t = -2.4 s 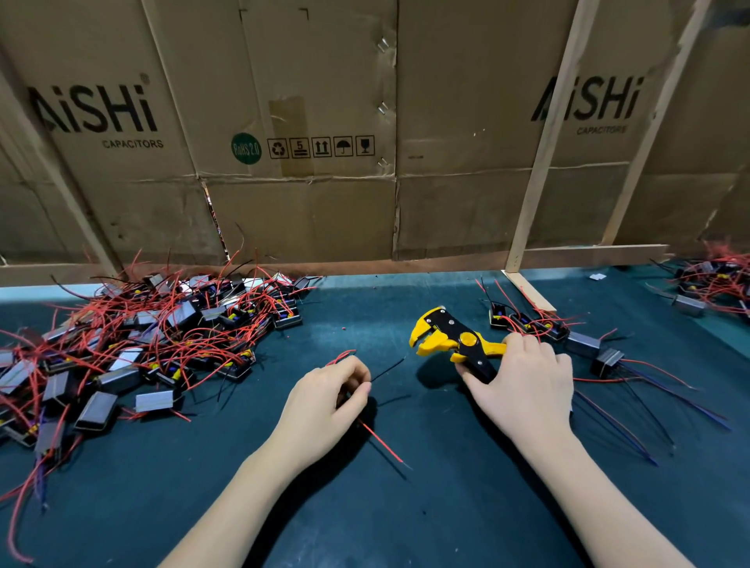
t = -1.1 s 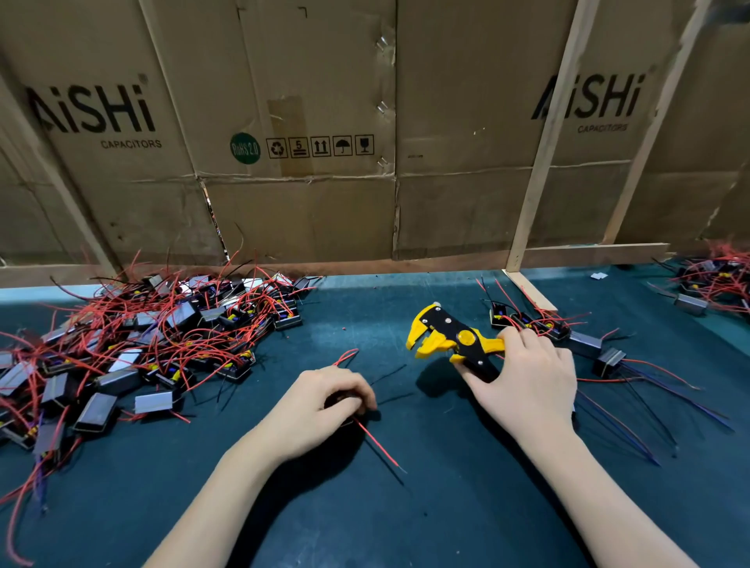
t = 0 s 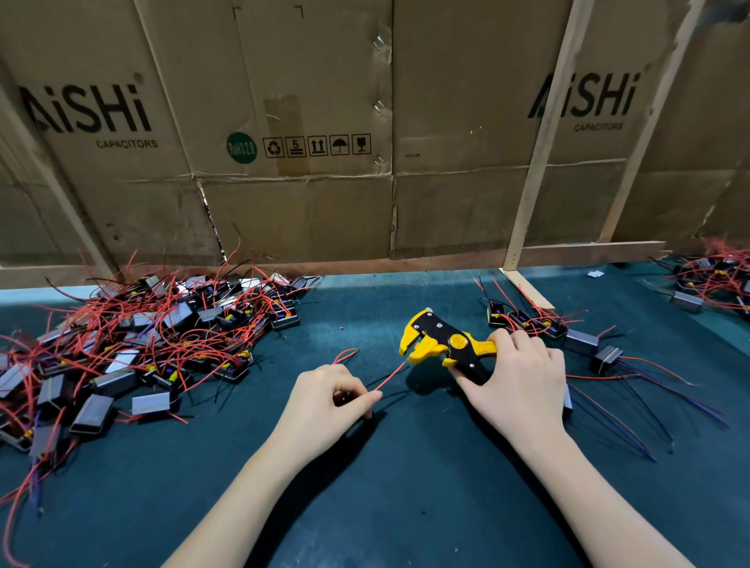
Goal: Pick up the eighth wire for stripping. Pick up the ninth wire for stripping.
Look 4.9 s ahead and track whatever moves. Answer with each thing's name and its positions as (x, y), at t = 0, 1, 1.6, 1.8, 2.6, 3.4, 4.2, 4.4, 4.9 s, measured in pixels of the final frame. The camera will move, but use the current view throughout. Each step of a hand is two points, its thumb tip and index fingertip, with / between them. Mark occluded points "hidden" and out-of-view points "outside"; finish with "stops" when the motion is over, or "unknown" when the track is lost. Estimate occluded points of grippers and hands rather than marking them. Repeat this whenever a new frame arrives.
yellow and black wire stripper: (449, 342) (470, 335) (440, 344) (440, 345) (498, 308) (478, 325) (508, 319) (496, 323) (498, 322)
small black module with wires: (345, 398) (355, 403) (354, 395) (354, 396) (526, 347) stops
small black module with wires: hidden hidden hidden hidden hidden (295, 372) (395, 393) (389, 390) (356, 381)
small black module with wires: hidden hidden hidden hidden hidden hidden (366, 404) (357, 407) (348, 401)
left hand: (381, 394)/(370, 416) (373, 377)/(373, 389) (377, 377)/(372, 397) (378, 381)/(373, 401) (396, 400)/(394, 355) (313, 389)/(315, 376) (389, 414)/(383, 390) (357, 396)/(349, 396) (342, 362)/(351, 365)
right hand: (452, 368)/(498, 356) (469, 361)/(514, 354) (444, 369)/(490, 358) (449, 376)/(492, 377) (490, 332)/(531, 329) (460, 343)/(458, 376) (489, 326)/(461, 356) (482, 326)/(456, 365) (483, 325)/(457, 366)

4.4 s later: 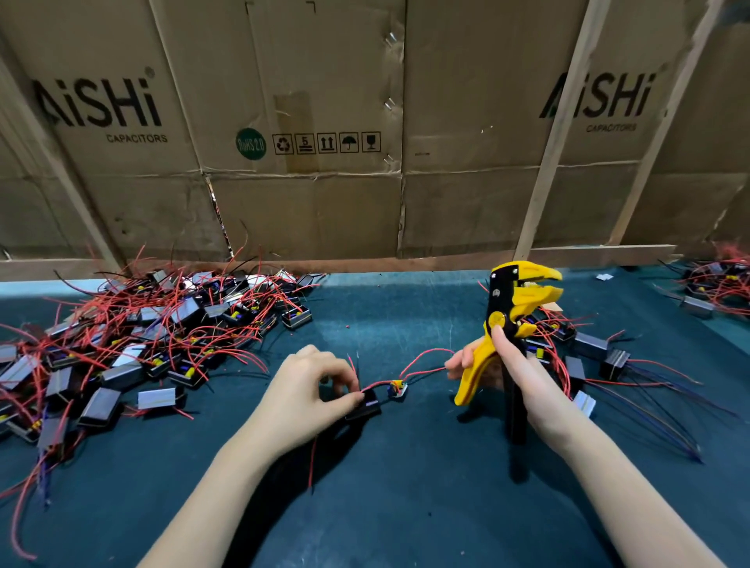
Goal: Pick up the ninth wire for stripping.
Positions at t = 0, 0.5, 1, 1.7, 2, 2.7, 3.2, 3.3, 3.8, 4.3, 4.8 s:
yellow and black wire stripper: (506, 324) (508, 324) (499, 326) (481, 329) (455, 343) (447, 340) (445, 343) (442, 342) (444, 347) (463, 342) (446, 353)
small black module with wires: (396, 390) (363, 380) (367, 407) (350, 389) (343, 383) (353, 388) (359, 390) (358, 391) (357, 392) (348, 396) (357, 389)
left hand: (363, 395)/(355, 395) (349, 361)/(358, 363) (385, 406)/(390, 410) (371, 391)/(369, 396) (373, 377)/(374, 378) (367, 366)/(365, 377) (372, 373)/(370, 381) (374, 373)/(370, 382) (376, 375)/(375, 380) (387, 401)/(383, 407) (384, 375)/(381, 391)
right hand: (492, 327)/(464, 366) (492, 326)/(465, 368) (470, 341)/(471, 369) (457, 362)/(480, 379) (451, 371)/(498, 372) (441, 364)/(490, 365) (440, 365)/(485, 366) (437, 367)/(483, 369) (444, 367)/(485, 376) (457, 365)/(504, 367) (447, 381)/(489, 375)

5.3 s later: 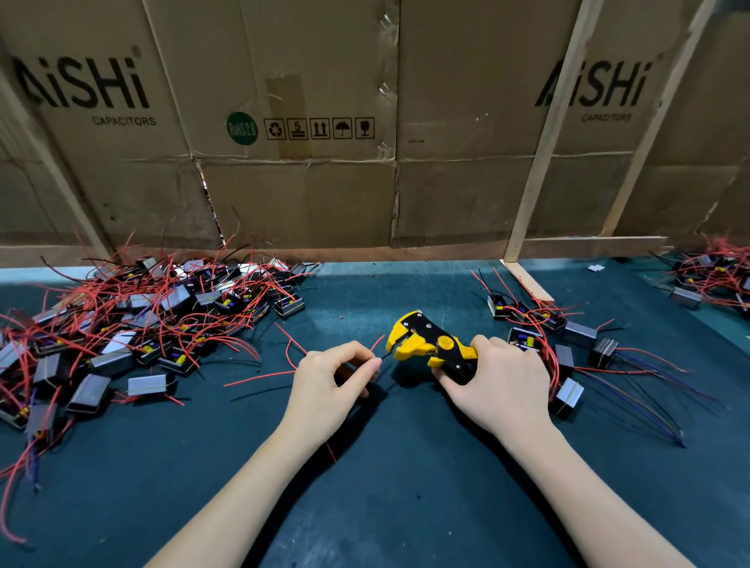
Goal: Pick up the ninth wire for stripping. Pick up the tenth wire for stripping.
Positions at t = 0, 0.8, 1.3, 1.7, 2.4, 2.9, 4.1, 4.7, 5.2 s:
yellow and black wire stripper: (436, 344) (472, 321) (458, 331) (467, 327) (506, 310) (455, 319) (428, 342) (441, 333) (434, 342)
small black module with wires: (348, 376) (349, 379) (412, 373) (444, 382) hidden hidden hidden hidden hidden
small black module with wires: hidden hidden (360, 368) (360, 368) (354, 368) (344, 380) (347, 381) (343, 383) (347, 374)
left hand: (376, 361)/(373, 376) (353, 377)/(362, 362) (378, 397)/(398, 401) (370, 381)/(402, 366) (375, 371)/(379, 351) (375, 378)/(377, 383) (375, 369)/(378, 375) (377, 386)/(377, 390) (372, 368)/(372, 381)
right hand: (433, 363)/(473, 364) (459, 342)/(498, 359) (436, 360)/(421, 357) (445, 348)/(443, 371) (480, 326)/(498, 324) (443, 342)/(462, 340) (441, 372)/(476, 367) (447, 361)/(488, 346) (441, 371)/(481, 355)

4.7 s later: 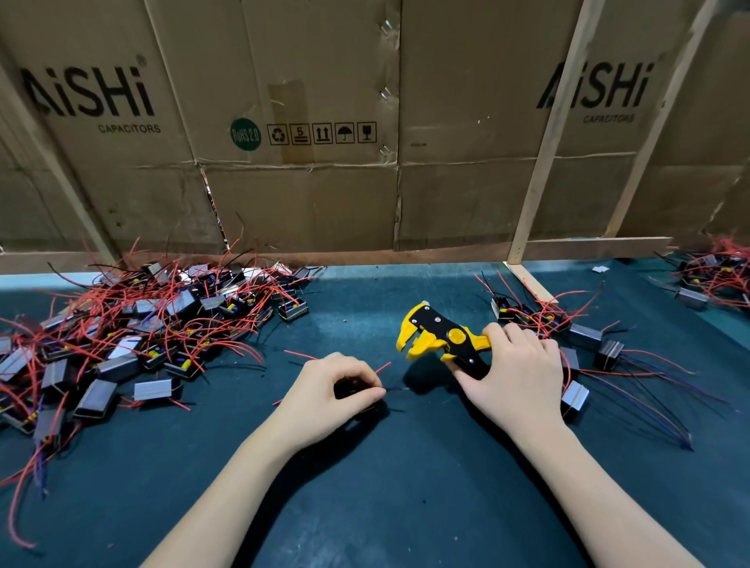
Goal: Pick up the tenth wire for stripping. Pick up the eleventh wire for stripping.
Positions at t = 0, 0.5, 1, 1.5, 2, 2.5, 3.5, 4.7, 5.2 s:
yellow and black wire stripper: (445, 336) (438, 345) (436, 345) (431, 345) (430, 346) (468, 326) (401, 412) (473, 322) (514, 306)
small black module with wires: (348, 388) (352, 379) (351, 378) (351, 379) (350, 381) (354, 385) (427, 356) hidden hidden
small black module with wires: hidden hidden hidden hidden hidden hidden hidden (361, 397) (370, 411)
left hand: (381, 389)/(381, 394) (376, 372)/(376, 385) (375, 375)/(375, 387) (377, 373)/(376, 385) (375, 376)/(374, 388) (374, 375)/(356, 354) (215, 343)/(223, 339) (353, 349)/(365, 349) (327, 344)/(317, 343)
right hand: (451, 364)/(492, 349) (445, 374)/(485, 358) (441, 375)/(479, 363) (436, 374)/(477, 360) (433, 370)/(475, 376) (462, 346)/(502, 344) (407, 439)/(418, 399) (449, 345)/(476, 355) (498, 314)/(523, 322)

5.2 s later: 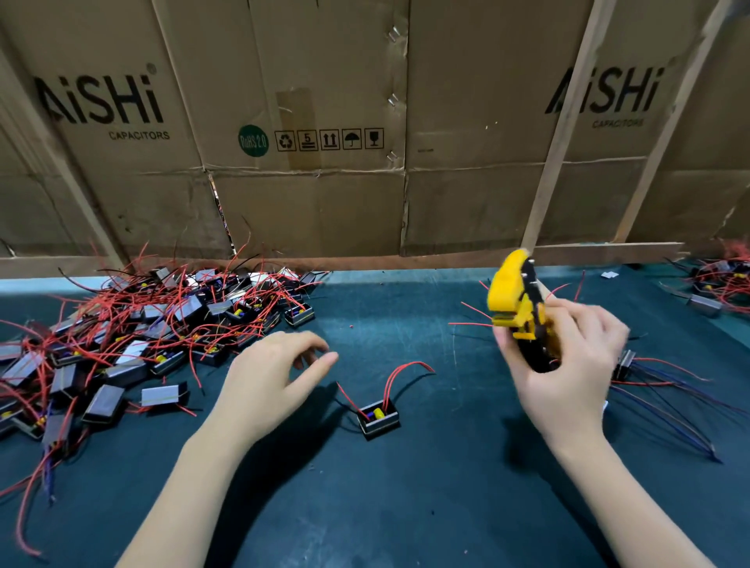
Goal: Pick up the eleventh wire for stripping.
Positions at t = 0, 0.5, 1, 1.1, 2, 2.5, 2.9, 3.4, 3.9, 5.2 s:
yellow and black wire stripper: (524, 314) (539, 330) (465, 336) (463, 337) (440, 354) (432, 357) (430, 357) (439, 355) (435, 360) (475, 329)
small black module with wires: (377, 419) (378, 420) (389, 404) (385, 390) (351, 418) (356, 421) (357, 426) (358, 422) (362, 427) (468, 395)
left hand: (335, 352)/(324, 350) (360, 415)/(359, 411) (367, 389)/(378, 390) (362, 372)/(374, 382) (382, 387)/(384, 413) (386, 373)/(385, 406) (382, 376)/(388, 407) (387, 380)/(385, 404) (384, 373)/(390, 392) (371, 372)/(364, 327)
right hand: (508, 322)/(533, 330) (483, 343)/(482, 341) (444, 362)/(438, 372) (437, 365)/(434, 375) (445, 383)/(484, 371) (439, 387)/(484, 374) (444, 391)/(486, 383) (446, 385)/(491, 369) (437, 383)/(481, 372) (466, 355)/(499, 354)

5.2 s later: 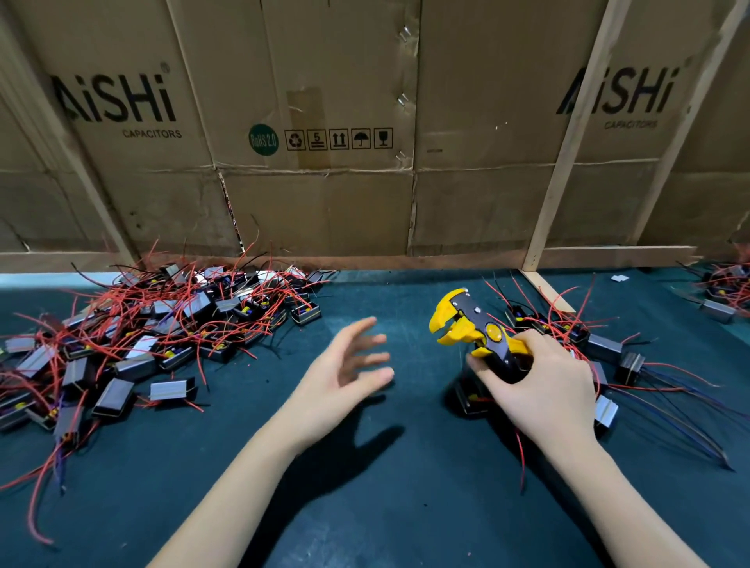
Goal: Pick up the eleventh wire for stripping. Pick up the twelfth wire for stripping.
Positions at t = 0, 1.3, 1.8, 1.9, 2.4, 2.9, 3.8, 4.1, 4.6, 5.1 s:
yellow and black wire stripper: (482, 330) (506, 319) (501, 329) (488, 331) (467, 336) (465, 336) (462, 336) (473, 331) (508, 330) (466, 350)
small black module with wires: hidden (314, 393) (329, 414) (329, 414) (329, 414) (329, 414) (329, 414) (365, 419) (372, 420) (378, 385)
small black module with wires: hidden hidden (327, 354) (327, 361) (316, 375) (316, 385) (282, 341) stops
left hand: (377, 372)/(370, 327) (338, 357)/(334, 361) (330, 357)/(333, 335) (339, 361)/(341, 342) (323, 377)/(329, 350) (327, 374)/(316, 358) (261, 344)/(267, 333) (387, 422)/(380, 403) (389, 440)/(385, 410) (389, 384)/(392, 377)
right hand: (472, 356)/(505, 356) (484, 344)/(504, 347) (473, 352)/(467, 370) (465, 360)/(463, 377) (451, 369)/(458, 378) (446, 371)/(459, 382) (451, 376)/(452, 379) (460, 364)/(454, 375) (480, 346)/(468, 366) (458, 378)/(498, 377)

